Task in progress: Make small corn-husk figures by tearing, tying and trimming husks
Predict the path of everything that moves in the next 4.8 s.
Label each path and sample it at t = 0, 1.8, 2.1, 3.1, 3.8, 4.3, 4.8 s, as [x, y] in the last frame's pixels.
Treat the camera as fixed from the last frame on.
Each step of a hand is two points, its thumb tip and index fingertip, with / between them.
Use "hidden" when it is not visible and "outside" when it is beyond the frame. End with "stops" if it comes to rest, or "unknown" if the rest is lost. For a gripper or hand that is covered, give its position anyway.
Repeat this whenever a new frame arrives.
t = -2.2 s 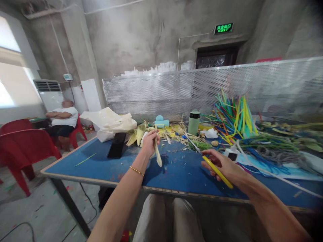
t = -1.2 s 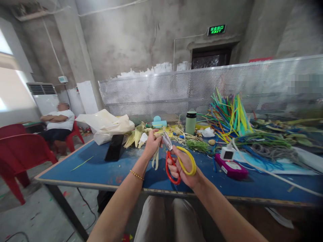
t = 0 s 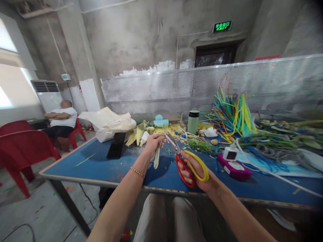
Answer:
scissors with red and yellow handles: [182, 157] hidden [173, 152] [181, 143] [178, 155] [181, 158] [181, 158]
tied bundle of corn-husk strips: [158, 147] [155, 148] [153, 148] [156, 146] [161, 138] [172, 140] [162, 136]
left hand: [165, 138]/[165, 137] [156, 138]/[153, 133] [154, 136]/[152, 131] [162, 132]/[162, 132] [163, 122]/[163, 122] [171, 125]/[170, 126] [153, 127]/[151, 126]

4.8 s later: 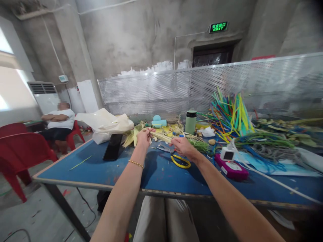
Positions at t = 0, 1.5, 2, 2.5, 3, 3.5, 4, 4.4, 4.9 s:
scissors with red and yellow handles: [175, 157] [174, 156] [175, 156] [176, 143] [177, 143] [178, 144] [178, 143] [178, 145] [180, 141]
tied bundle of corn-husk strips: [158, 136] [158, 132] [156, 129] [155, 130] [160, 131] stops
left hand: [150, 128]/[148, 126] [163, 129]/[162, 134] [161, 127]/[160, 131] [157, 125]/[158, 130] [165, 130]/[161, 135] [166, 132]/[164, 136] [164, 130]/[163, 135] [165, 132]/[163, 137] [164, 131]/[165, 134]
right hand: [170, 141]/[170, 147] [177, 156]/[179, 153] [179, 158]/[176, 154] [173, 146]/[171, 138] [170, 145]/[173, 140] [171, 145]/[173, 141] [171, 144]/[173, 138] [171, 145]/[173, 141] [174, 141]/[177, 139]

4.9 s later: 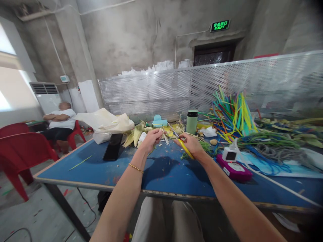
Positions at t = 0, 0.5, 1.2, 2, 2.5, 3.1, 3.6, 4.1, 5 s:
scissors with red and yellow handles: [181, 141] [187, 148] [189, 149] [202, 152] stops
tied bundle of corn-husk strips: [161, 133] [159, 138] [155, 135] [169, 131] [167, 131] [166, 131] [160, 129] [164, 131] [161, 131]
left hand: [164, 131]/[166, 133] [159, 129]/[159, 126] [153, 127]/[153, 124] [171, 138]/[169, 140] [169, 138]/[166, 139] [169, 139]/[166, 140] [162, 133]/[160, 134] [165, 134]/[164, 135] [164, 134]/[161, 133]
right hand: [175, 141]/[178, 139] [188, 148]/[187, 144] [189, 149]/[193, 147] [165, 133]/[170, 137] [170, 128]/[172, 131] [172, 127]/[172, 127] [179, 122]/[172, 134] [168, 135]/[166, 133] [166, 136]/[166, 138]

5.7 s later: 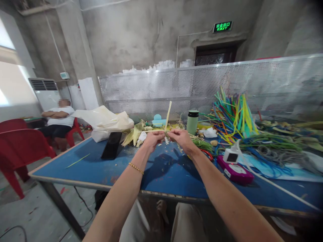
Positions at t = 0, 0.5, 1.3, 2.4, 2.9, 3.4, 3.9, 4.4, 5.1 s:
tied bundle of corn-husk strips: [166, 131] [166, 131] [167, 131] [162, 131] [160, 131] [161, 132] [163, 132] [164, 133] [159, 132]
left hand: [167, 136]/[165, 133] [168, 135]/[165, 134] [168, 135]/[167, 135] [162, 132]/[161, 132] [159, 132]/[158, 131] [161, 132]/[159, 132] [163, 132]/[162, 132] [164, 133]/[164, 132] [164, 130]/[161, 134]
right hand: [167, 133]/[168, 137] [166, 134]/[171, 138] [172, 130]/[170, 129] [173, 136]/[169, 134] [172, 132]/[174, 135] [171, 131]/[172, 136] [170, 139]/[167, 136] [168, 135]/[167, 136] [165, 136]/[170, 139]

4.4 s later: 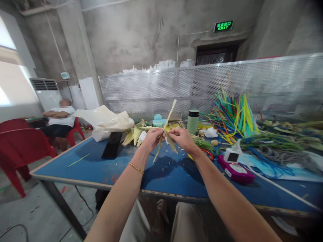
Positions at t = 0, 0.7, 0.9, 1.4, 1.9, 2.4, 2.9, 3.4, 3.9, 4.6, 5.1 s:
tied bundle of corn-husk strips: [165, 132] [159, 131] [158, 131] [150, 129] [166, 132] [167, 132] [172, 138] [171, 139] [170, 139] [169, 138] [172, 142]
left hand: [164, 132]/[164, 132] [164, 130]/[161, 133] [161, 128]/[159, 131] [156, 126]/[154, 130] [168, 132]/[166, 137] [168, 132]/[167, 135] [175, 138]/[173, 142] [174, 138]/[172, 143] [173, 138]/[173, 142] [173, 136]/[172, 140] [175, 143]/[174, 145]
right hand: [168, 135]/[167, 136] [166, 136]/[170, 138] [167, 136]/[172, 140] [175, 140]/[179, 144] [165, 136]/[170, 142] [172, 130]/[170, 131] [172, 128]/[174, 131] [177, 124]/[177, 126] [179, 125]/[178, 125] [172, 131]/[174, 129] [176, 126]/[179, 129]

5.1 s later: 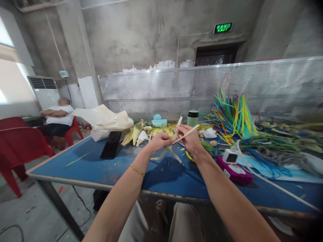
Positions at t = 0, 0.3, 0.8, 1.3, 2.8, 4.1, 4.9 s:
tied bundle of corn-husk strips: [172, 142] [172, 143] [165, 135] [169, 135] [169, 136] [174, 141] [173, 141]
left hand: [175, 143]/[174, 145] [175, 145]/[176, 146] [168, 135]/[166, 137] [170, 134]/[169, 134] [170, 136]/[170, 138] [178, 141]/[174, 141] [178, 143]/[175, 142]
right hand: [176, 126]/[178, 129] [177, 123]/[179, 131] [166, 134]/[167, 135] [170, 132]/[172, 133] [169, 133]/[171, 136] [187, 124]/[191, 127] [186, 125]/[189, 128]

